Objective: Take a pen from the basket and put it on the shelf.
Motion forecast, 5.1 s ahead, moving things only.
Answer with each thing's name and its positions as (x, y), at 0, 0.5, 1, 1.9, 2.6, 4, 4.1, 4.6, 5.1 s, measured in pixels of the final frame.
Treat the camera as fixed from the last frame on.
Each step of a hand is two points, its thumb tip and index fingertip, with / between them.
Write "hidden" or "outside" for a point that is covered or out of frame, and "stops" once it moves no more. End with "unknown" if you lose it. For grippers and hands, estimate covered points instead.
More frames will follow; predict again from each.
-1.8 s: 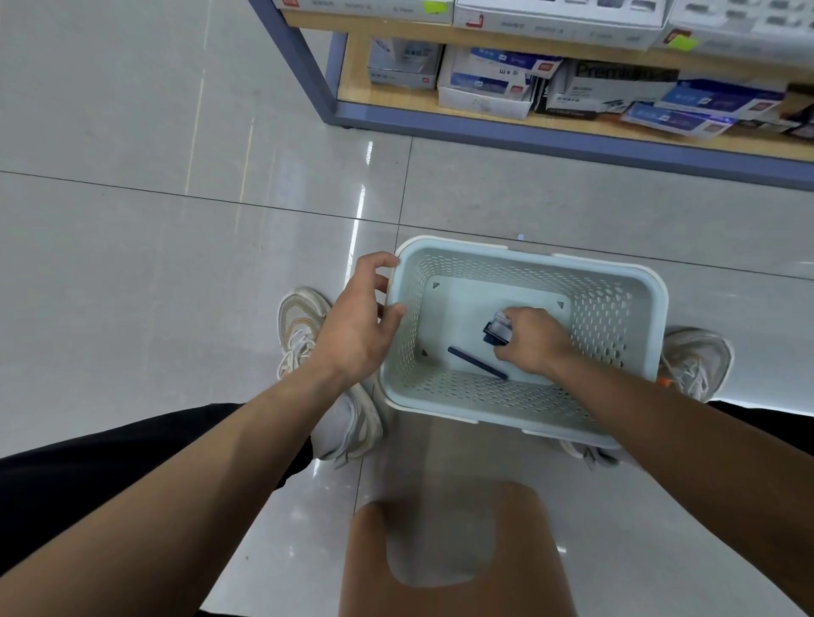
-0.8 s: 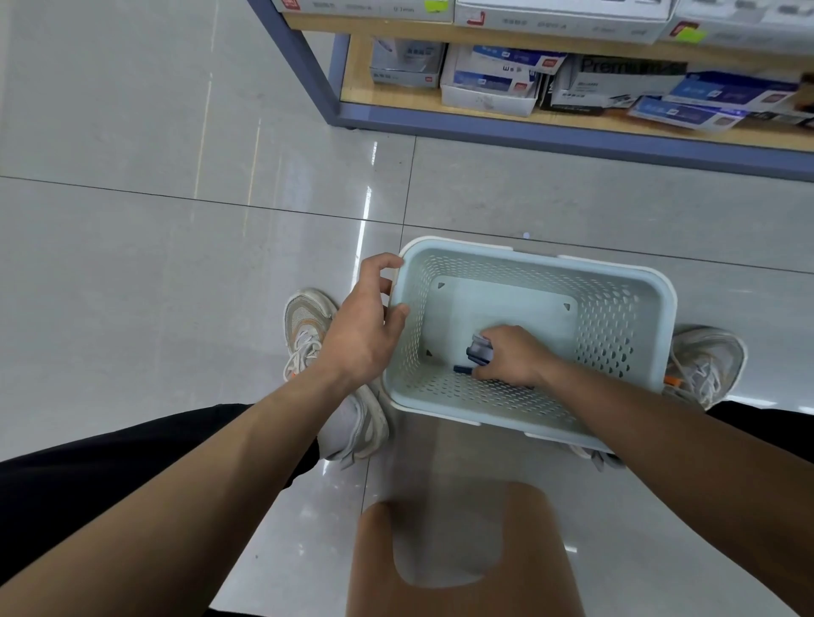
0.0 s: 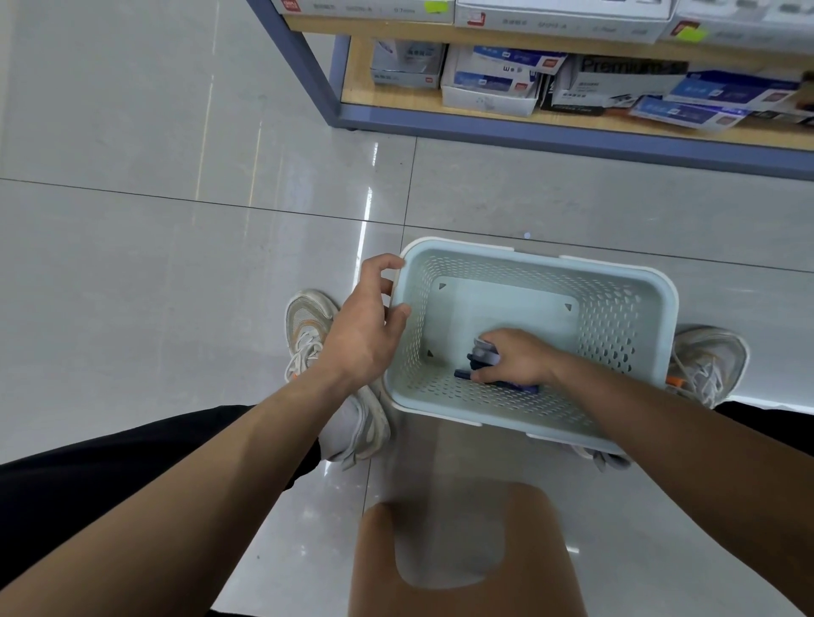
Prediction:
blue pencil lead case: (491, 380) (484, 367) (531, 334) (665, 158) outside outside outside outside outside
bunch of pencil lead cases: (485, 355) (490, 343) (587, 287) outside outside outside outside outside outside
blue pencil lead case: hidden hidden (609, 378) outside outside outside outside outside outside
left hand: (402, 304)/(398, 262) (409, 300)/(401, 260) (508, 285)/(502, 254) (665, 210)/outside outside outside outside outside outside
right hand: (469, 379)/(494, 363) (469, 367)/(483, 349) (501, 318)/(492, 285) outside outside outside outside outside outside

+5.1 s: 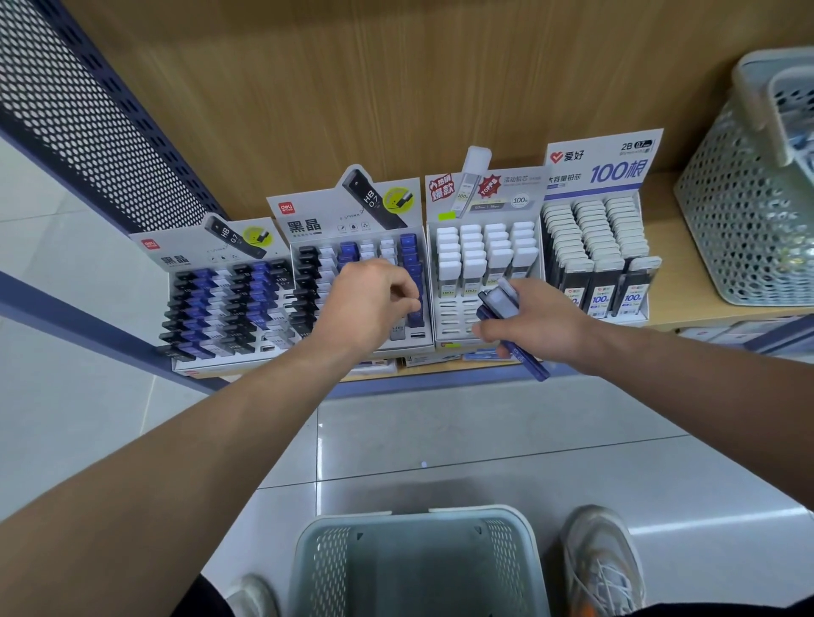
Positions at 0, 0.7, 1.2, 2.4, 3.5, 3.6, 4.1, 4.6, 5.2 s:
bunch of pencil lead cases: (506, 319) (466, 327) (496, 295) (499, 301) (502, 307) (498, 314) (425, 348) (360, 368) (316, 332)
blue pencil lead case: (519, 351) (463, 364) (421, 317) (406, 314) (413, 325) (415, 327) hidden hidden hidden
grey pencil lead case: hidden hidden hidden hidden hidden hidden (409, 332) (310, 352) (247, 351)
black pencil lead case: hidden (449, 313) (481, 291) (491, 304) (492, 311) (489, 317) hidden hidden (303, 331)
left hand: (417, 303)/(416, 302) (426, 310)/(420, 300) (378, 323)/(383, 317) (411, 318)/(414, 308) (420, 312)/(414, 316) (425, 308)/(420, 311) (402, 335)/(385, 326) (292, 333)/(281, 342) (238, 374)/(237, 368)
right hand: (473, 328)/(498, 319) (421, 334)/(412, 326) (442, 303)/(451, 293) (463, 309)/(476, 319) (462, 319)/(477, 322) (457, 329)/(471, 326) (374, 385)/(391, 367) (289, 403)/(320, 378) (256, 355)/(273, 338)

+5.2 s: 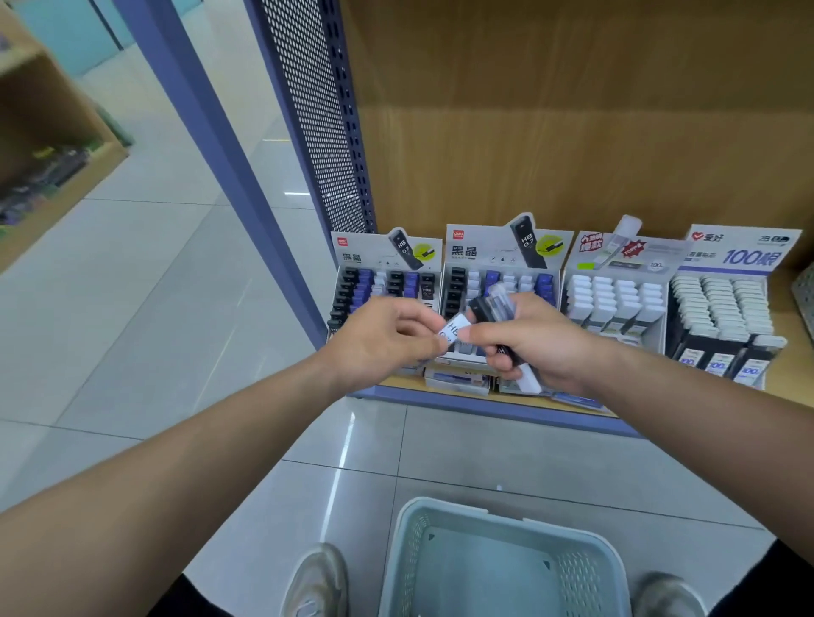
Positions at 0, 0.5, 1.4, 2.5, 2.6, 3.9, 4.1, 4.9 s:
bunch of pencil lead cases: (504, 328) (502, 311) (507, 291) (505, 292) (501, 292) (486, 322) (483, 300) (498, 281)
grey pencil lead case: (452, 331) (375, 327) (422, 304) (423, 315) (423, 316) hidden hidden hidden
black pencil lead case: (493, 326) (495, 309) hidden hidden hidden (475, 313) (475, 295) (491, 281)
left hand: (446, 346)/(449, 340) (375, 313)/(370, 301) (412, 301)/(417, 294) (426, 304)/(429, 307) (432, 298)/(433, 299) (406, 279)/(406, 281) (419, 289)/(419, 290) (411, 275)/(413, 271)
right hand: (457, 336)/(463, 327) (472, 319)/(478, 316) (482, 306)/(490, 308) (481, 306)/(490, 308) (475, 308)/(488, 309) (448, 319)/(453, 324) (452, 297)/(454, 300) (474, 289)/(478, 288)

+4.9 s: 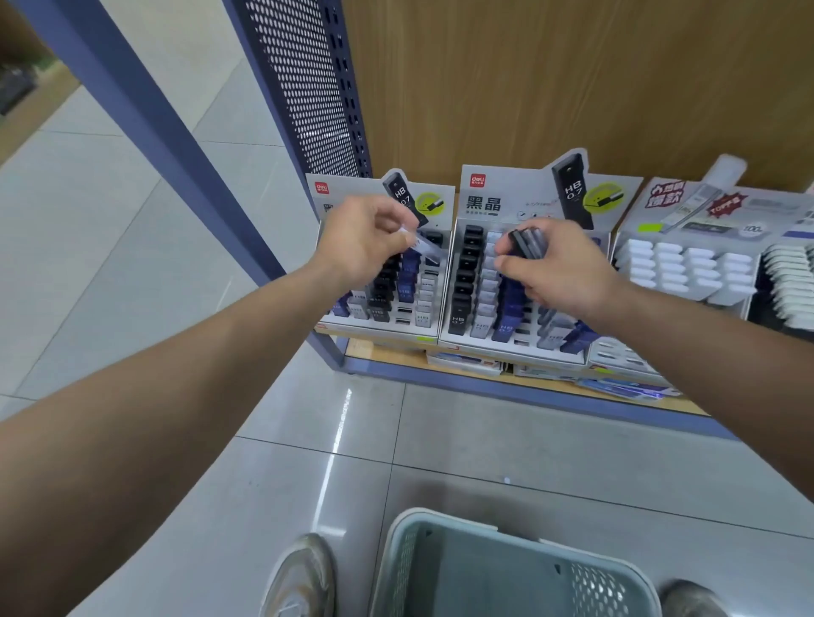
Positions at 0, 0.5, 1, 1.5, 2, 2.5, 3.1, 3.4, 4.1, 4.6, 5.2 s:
bunch of pencil lead cases: (529, 247) (522, 255) (524, 255) (522, 257) (518, 270) (559, 314) (547, 260) (554, 247) (548, 268) (538, 271) (535, 273)
grey pencil lead case: (424, 246) (431, 265) (430, 269) (430, 274) hidden hidden hidden hidden hidden hidden hidden
black pencil lead case: (520, 247) (513, 256) (515, 257) (514, 257) (509, 266) (483, 271) (478, 273) (408, 232) (421, 231) (427, 248) (432, 250)
clear lead case with white cap: hidden hidden hidden hidden hidden (559, 319) (550, 275) (560, 269) (551, 269) (541, 271) (537, 273)
left hand: (411, 235)/(414, 230) (421, 256)/(431, 254) (427, 255)/(437, 255) (432, 268)/(434, 269) (516, 267)/(513, 244) (465, 238)/(457, 246) (472, 292)/(481, 257) (412, 233)/(416, 200) (422, 231)/(421, 218) (428, 252)/(432, 245) (428, 247)/(434, 241)
right hand: (495, 257)/(500, 256) (489, 267)/(494, 265) (491, 268)/(497, 266) (490, 270)/(496, 266) (479, 304)/(481, 275) (501, 260)/(481, 296) (484, 239)/(498, 250) (505, 242)/(512, 252) (505, 281)/(514, 288) (500, 286)/(508, 292) (498, 286)/(505, 292)

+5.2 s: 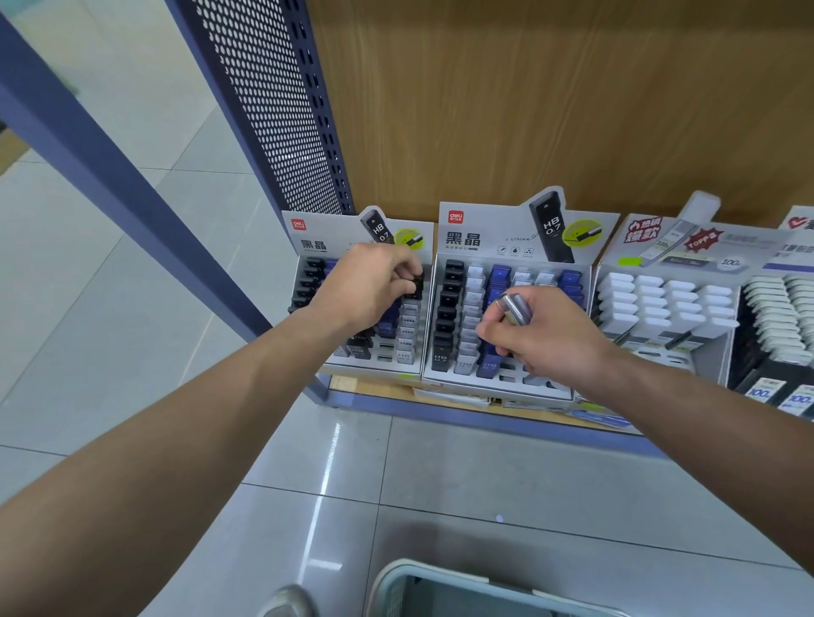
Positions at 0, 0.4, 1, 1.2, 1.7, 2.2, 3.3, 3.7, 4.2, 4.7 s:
clear lead case with white cap: (519, 310) (521, 311) (494, 327) (506, 311) (615, 341) (723, 345) (703, 344) (685, 340) (719, 346) hidden
pale lavender pencil lead case: hidden hidden (574, 359) (597, 337) (711, 330) outside (767, 327) (736, 324) (806, 358) (747, 369)
left hand: (408, 283)/(414, 276) (451, 264)/(451, 268) (454, 295)/(444, 294) (461, 313)/(473, 306) (591, 362)/(582, 358) (661, 370)/(660, 355) (603, 337)/(599, 323) (600, 336)/(598, 322) (637, 335)/(640, 324) (734, 380)/(723, 386)
right hand: (479, 324)/(487, 330) (485, 332)/(483, 326) (506, 326)/(490, 339) (525, 298)/(525, 314) (647, 280)/(647, 307) (766, 333)/(772, 330) (716, 335)/(737, 341) (693, 334)/(704, 329) (748, 280)/(724, 323) (775, 273)/(707, 327)

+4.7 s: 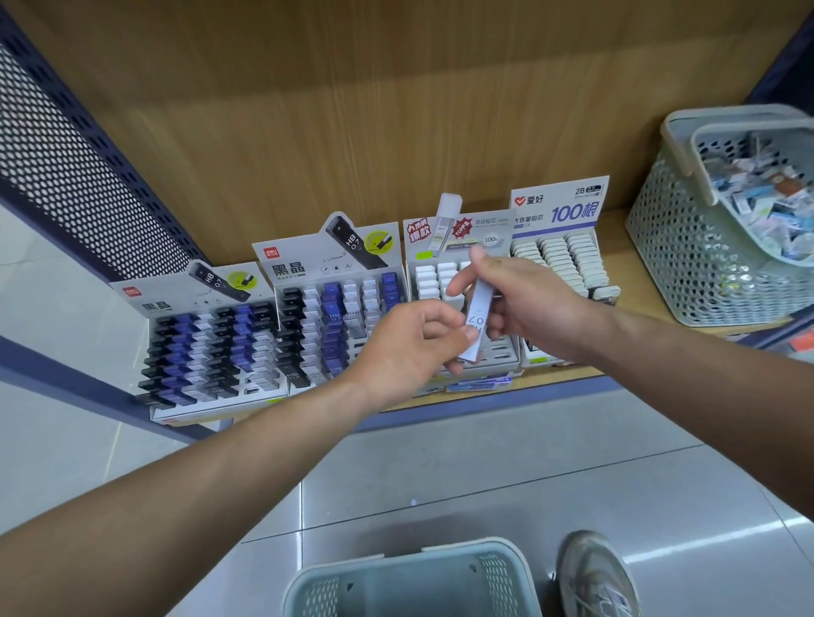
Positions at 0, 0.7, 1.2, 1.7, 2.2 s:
pale lavender pencil lead case: (477, 318) (372, 366) (365, 342) (351, 321) (352, 329)
left hand: (474, 329)/(467, 335) (371, 345)/(357, 334) (297, 334)/(302, 320) (307, 364)/(310, 334) (305, 369)/(305, 332)
right hand: (468, 247)/(449, 295) (376, 365)/(384, 365) (373, 312)/(358, 302) (355, 301)/(345, 292) (357, 318)/(350, 312)

